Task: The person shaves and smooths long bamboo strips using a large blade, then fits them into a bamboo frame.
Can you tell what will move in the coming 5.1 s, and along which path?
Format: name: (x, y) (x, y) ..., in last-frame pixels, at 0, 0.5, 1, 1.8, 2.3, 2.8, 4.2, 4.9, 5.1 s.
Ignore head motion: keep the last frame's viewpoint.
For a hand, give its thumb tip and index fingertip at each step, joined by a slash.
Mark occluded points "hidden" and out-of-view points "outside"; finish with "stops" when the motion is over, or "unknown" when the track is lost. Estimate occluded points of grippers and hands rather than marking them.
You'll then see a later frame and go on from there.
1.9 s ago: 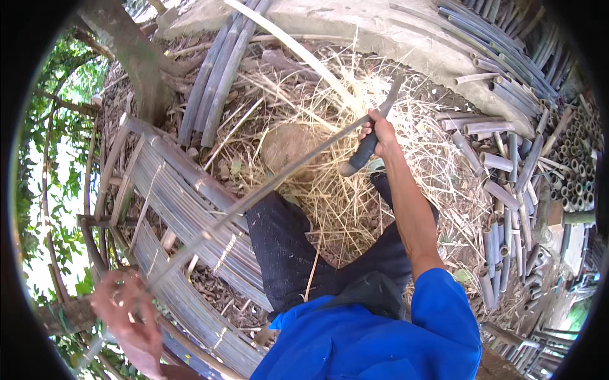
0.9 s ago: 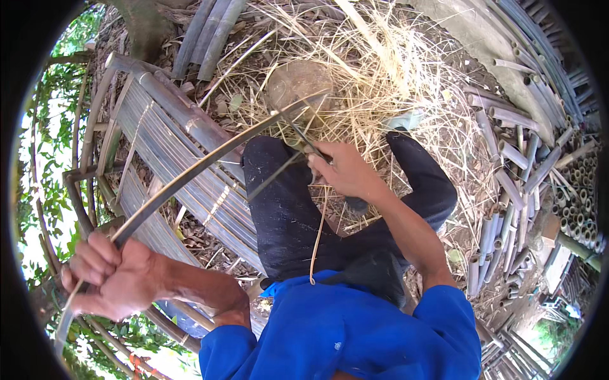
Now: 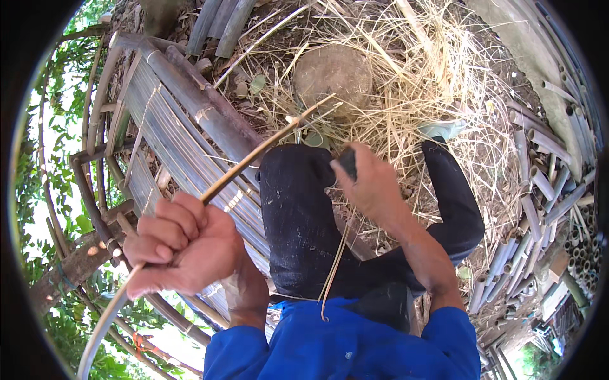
machete with black handle: (341, 155) (262, 164) (349, 126) (327, 155) (336, 140) (337, 143) (250, 190) (354, 125) (341, 137)
long bamboo strip: (200, 201) (210, 205) (204, 198) (220, 216) (214, 217) (208, 203) (235, 209) (222, 202) (216, 204)
left hand: (132, 299)/(162, 251) (128, 314)/(169, 275) (122, 299)/(155, 268) (161, 336)/(180, 284) (148, 329)/(170, 282) (141, 318)/(142, 268) (191, 352)/(200, 294) (162, 337)/(175, 283) (154, 328)/(164, 274)
right hand: (338, 164)/(352, 141) (310, 175)/(320, 162) (350, 134)/(359, 130) (321, 164)/(332, 148) (334, 144)/(344, 138) (333, 148)/(344, 140) (307, 202)/(310, 182) (353, 134)/(362, 132) (337, 143)/(349, 136)

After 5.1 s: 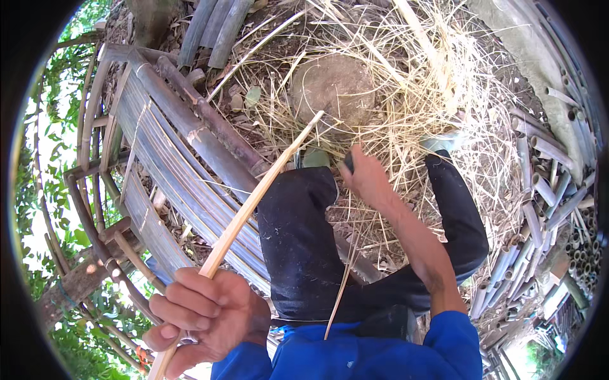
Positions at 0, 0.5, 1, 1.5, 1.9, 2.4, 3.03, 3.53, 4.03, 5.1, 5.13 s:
machete with black handle: (344, 157) (285, 182) (356, 145) (395, 135) (356, 132) (355, 121) (365, 110) (423, 135) (386, 134) (354, 148) (353, 148)
long bamboo strip: (215, 258) (217, 259) (212, 256) (189, 259) (202, 225) (220, 218) (191, 208) (50, 244) (104, 328) (199, 218) (198, 220)
left hand: (169, 379)/(172, 341) outside/(176, 338) (162, 372)/(168, 327) outside/(131, 363) (115, 361)/(136, 334) (107, 342)/(138, 317) (92, 319)/(99, 284) unknown
right hand: (341, 163)/(353, 156) (317, 203)/(325, 191) (358, 156)/(368, 153) (390, 159)/(399, 157) (358, 145)/(369, 140) (352, 129)/(365, 125) (369, 139)/(381, 141) (417, 166)/(426, 169) (387, 175)/(397, 175) (363, 184)/(376, 185) (363, 185)/(375, 186)

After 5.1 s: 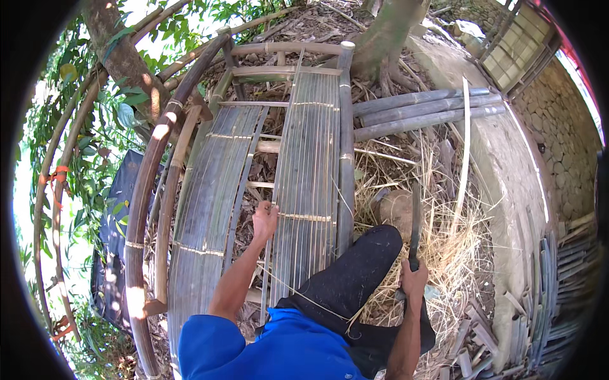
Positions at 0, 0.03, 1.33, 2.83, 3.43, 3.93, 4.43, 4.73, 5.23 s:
machete with black handle: (415, 239) (415, 239) (308, 203) (346, 203) (296, 198) (214, 254) (219, 249) stops
long bamboo strip: (276, 190) (276, 190) (272, 199) (276, 221) (272, 229) (236, 325) stops
left hand: (276, 206)/(269, 205) (275, 207)/(268, 205) (271, 223)/(273, 221) (277, 224)/(271, 223) (282, 226)/(271, 226) (298, 364)/(289, 373) (304, 363)/(291, 378) (302, 361)/(291, 375) (330, 355)/(306, 359)
right hand: (405, 259)/(408, 265) (405, 259)/(408, 264) (315, 223)/(315, 201) (359, 217)/(366, 208) (326, 207)/(322, 191) (238, 250)/(226, 234) (343, 307)/(329, 298) (425, 179)/(415, 165) (374, 287)/(359, 277)

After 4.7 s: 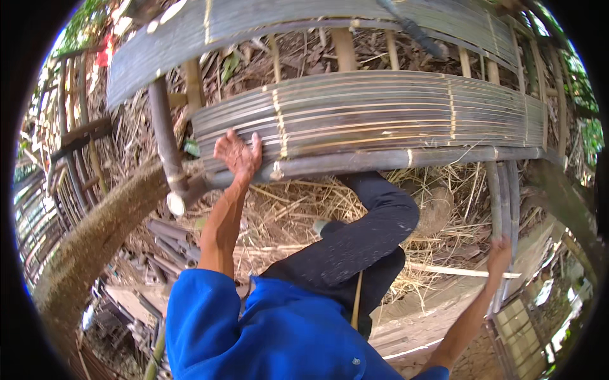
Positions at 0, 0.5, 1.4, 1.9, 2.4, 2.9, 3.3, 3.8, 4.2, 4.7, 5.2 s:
bunch of bamboo slats: (376, 141) (376, 141) (329, 125) (330, 140) (335, 145) (334, 141) (329, 141) (328, 141) (321, 143) (304, 138) (304, 138)
bunch of bamboo slats: hidden hidden (318, 89) (318, 89) (318, 89) (318, 89) (318, 89) (318, 89) (318, 89) (318, 89) (322, 119)
left hand: (257, 136)/(232, 129) (281, 166)/(267, 139) (252, 130)/(234, 121) (253, 129)/(251, 141) (259, 131)/(259, 140) (261, 129)/(256, 139) (264, 125)/(256, 131) (275, 138)/(260, 142) (265, 138)/(253, 145) (249, 114)/(230, 96) (247, 108)/(241, 124)
right hand: (489, 236)/(499, 226) (392, 199)/(399, 179) (349, 128)/(363, 102) (368, 145)/(391, 133) (376, 148)/(406, 140) (370, 133)/(386, 128) (377, 117)/(390, 110) (372, 127)/(393, 126) (357, 140)/(379, 134) (351, 101)/(360, 79) (344, 117)/(370, 110)

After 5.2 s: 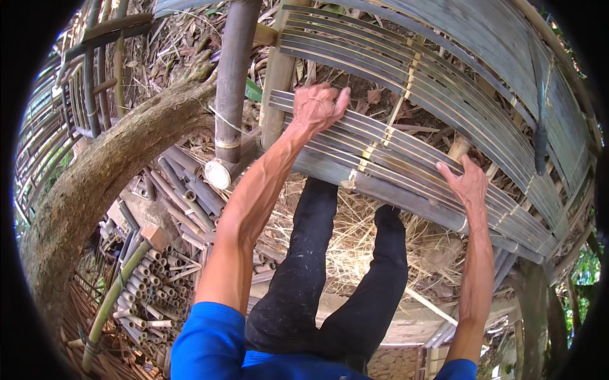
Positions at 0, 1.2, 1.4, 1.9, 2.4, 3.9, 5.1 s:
bunch of bamboo slats: (449, 116) (449, 116) (449, 116) (449, 116) (449, 116) (429, 148) (427, 143)
left hand: (349, 92)/(331, 102) (342, 95)/(332, 107) (335, 94)/(324, 107) (330, 104)/(318, 110) (335, 100)/(328, 100) (351, 91)/(337, 100) (340, 107)/(328, 95)
right hand: (440, 165)/(463, 170) (445, 152)/(456, 175) (442, 148)/(452, 169) (426, 157)/(434, 153) (435, 150)/(438, 151) (440, 159)/(455, 160) (422, 142)/(429, 140)

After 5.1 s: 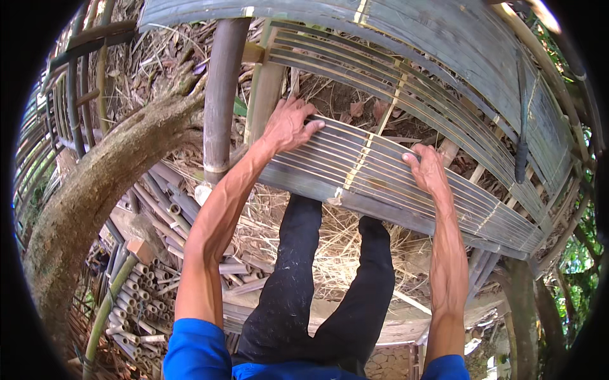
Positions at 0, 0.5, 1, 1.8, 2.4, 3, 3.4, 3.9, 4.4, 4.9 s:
long bamboo strip: (452, 91) (452, 91) (452, 91) (452, 91) (452, 91) (452, 91) (452, 91) (452, 91) (438, 94) (422, 125)
bunch of bamboo slats: (442, 118) (439, 117) (416, 141) (417, 138) (420, 136) (418, 143) stops
left hand: (324, 124)/(311, 112) (340, 83)/(325, 49) (331, 84)/(316, 99) (345, 81)/(335, 89) (332, 86)/(323, 82) (321, 121)/(316, 93) (320, 108)/(310, 94) (331, 88)/(325, 78) (344, 88)/(327, 61) (346, 93)/(325, 80)
right hand: (404, 156)/(410, 153) (419, 130)/(443, 112) (417, 149)/(435, 147) (430, 153)/(447, 150) (426, 138)/(436, 132) (414, 140)/(422, 139) (406, 137)/(411, 134) (400, 126)/(403, 127) (419, 110)/(439, 95) (421, 127)/(431, 124)

